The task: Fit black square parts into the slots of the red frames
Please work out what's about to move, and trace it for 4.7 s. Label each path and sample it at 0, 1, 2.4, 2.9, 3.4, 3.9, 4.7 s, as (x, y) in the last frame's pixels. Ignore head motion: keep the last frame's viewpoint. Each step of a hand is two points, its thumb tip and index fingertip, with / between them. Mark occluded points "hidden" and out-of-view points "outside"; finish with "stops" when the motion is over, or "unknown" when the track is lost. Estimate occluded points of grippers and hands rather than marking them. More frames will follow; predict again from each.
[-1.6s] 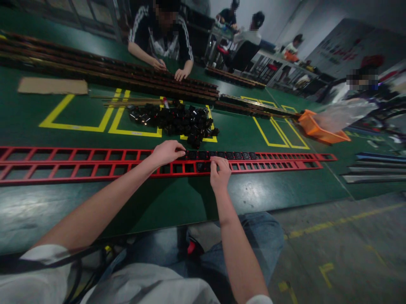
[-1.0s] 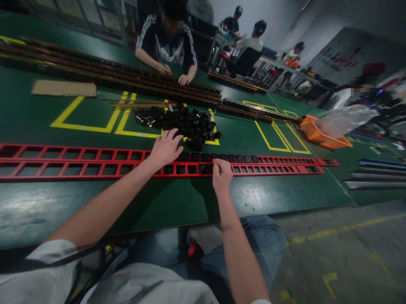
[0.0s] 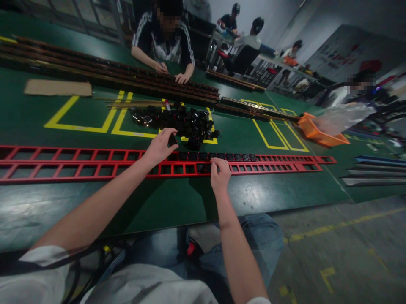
black square part: (172, 140) (175, 146) (171, 155) stops
left hand: (177, 145)/(177, 133) (184, 153)/(177, 144) (176, 160)/(179, 143) (176, 160)/(179, 143) (175, 160)/(179, 148) (176, 161)/(179, 149) (172, 156)/(175, 152)

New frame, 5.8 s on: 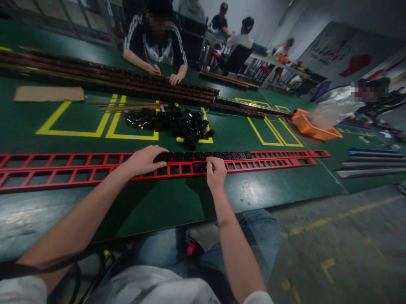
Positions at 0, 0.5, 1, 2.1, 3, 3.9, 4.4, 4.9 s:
long red slotted frame: (162, 157) (171, 155) (177, 156) stops
black square part: (163, 157) (172, 154) hidden (180, 155) stops
black square part: hidden hidden hidden hidden (159, 142) (167, 151) stops
left hand: (166, 162)/(168, 153) (175, 159)/(177, 151) (187, 148)/(196, 147) (172, 145)/(177, 133) (154, 133)/(161, 132) (173, 156)/(173, 147) stops

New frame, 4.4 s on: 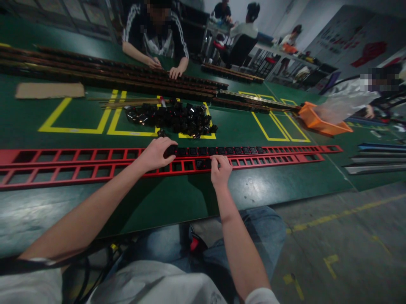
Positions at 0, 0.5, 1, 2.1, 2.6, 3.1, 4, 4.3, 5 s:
black square part: hidden hidden hidden hidden hidden hidden (147, 139) (146, 139) (155, 148)
left hand: (175, 156)/(177, 147) (174, 156)/(176, 146) (174, 155)/(177, 146) (172, 153)/(175, 149) (172, 153)/(174, 148) (149, 133)/(150, 119) (155, 142)/(152, 134) (150, 142)/(152, 132) (161, 152)/(164, 142)

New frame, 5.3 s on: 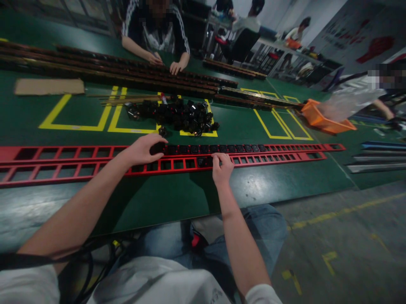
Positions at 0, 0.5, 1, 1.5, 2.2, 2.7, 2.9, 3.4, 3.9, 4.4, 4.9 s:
left hand: (163, 154)/(168, 144) (163, 155)/(169, 146) (165, 154)/(169, 147) (163, 146)/(165, 146) (164, 146)/(164, 146) (164, 149)/(165, 147) (165, 149)/(165, 148) (143, 131)/(140, 116) (147, 140)/(148, 129) (151, 141)/(146, 131) (145, 136)/(142, 128)

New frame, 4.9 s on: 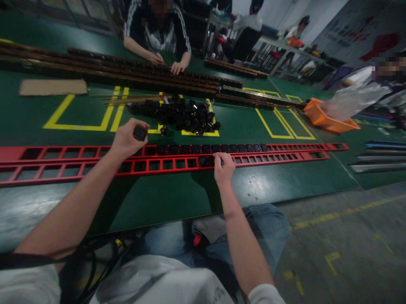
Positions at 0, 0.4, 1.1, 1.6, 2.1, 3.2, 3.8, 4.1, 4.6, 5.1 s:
black square part: (140, 133) (144, 129) (144, 137) (150, 145) (151, 148) (152, 149) (152, 148) (152, 148) (151, 152) (149, 151)
left hand: (147, 136)/(145, 128) (149, 135)/(146, 118) (154, 140)/(150, 137) (159, 149)/(154, 147) (159, 151)/(155, 148) (161, 150)/(155, 148) (161, 151)/(155, 147) (161, 151)/(155, 147) (157, 145)/(156, 146) (150, 146)/(149, 147)

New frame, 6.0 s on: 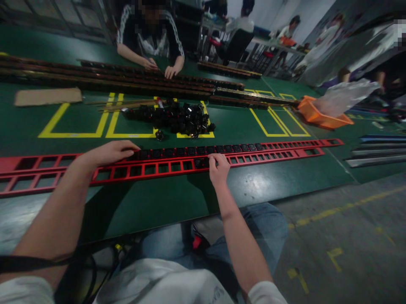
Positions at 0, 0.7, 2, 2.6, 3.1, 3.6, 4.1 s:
long red slotted frame: (168, 154) (183, 152) (196, 153) stops
left hand: (135, 153)/(138, 152) (156, 150)/(151, 155) (135, 134)/(142, 132) (144, 141)/(145, 140) (146, 142)/(145, 132) (147, 143)/(144, 135) (146, 140)/(141, 134)

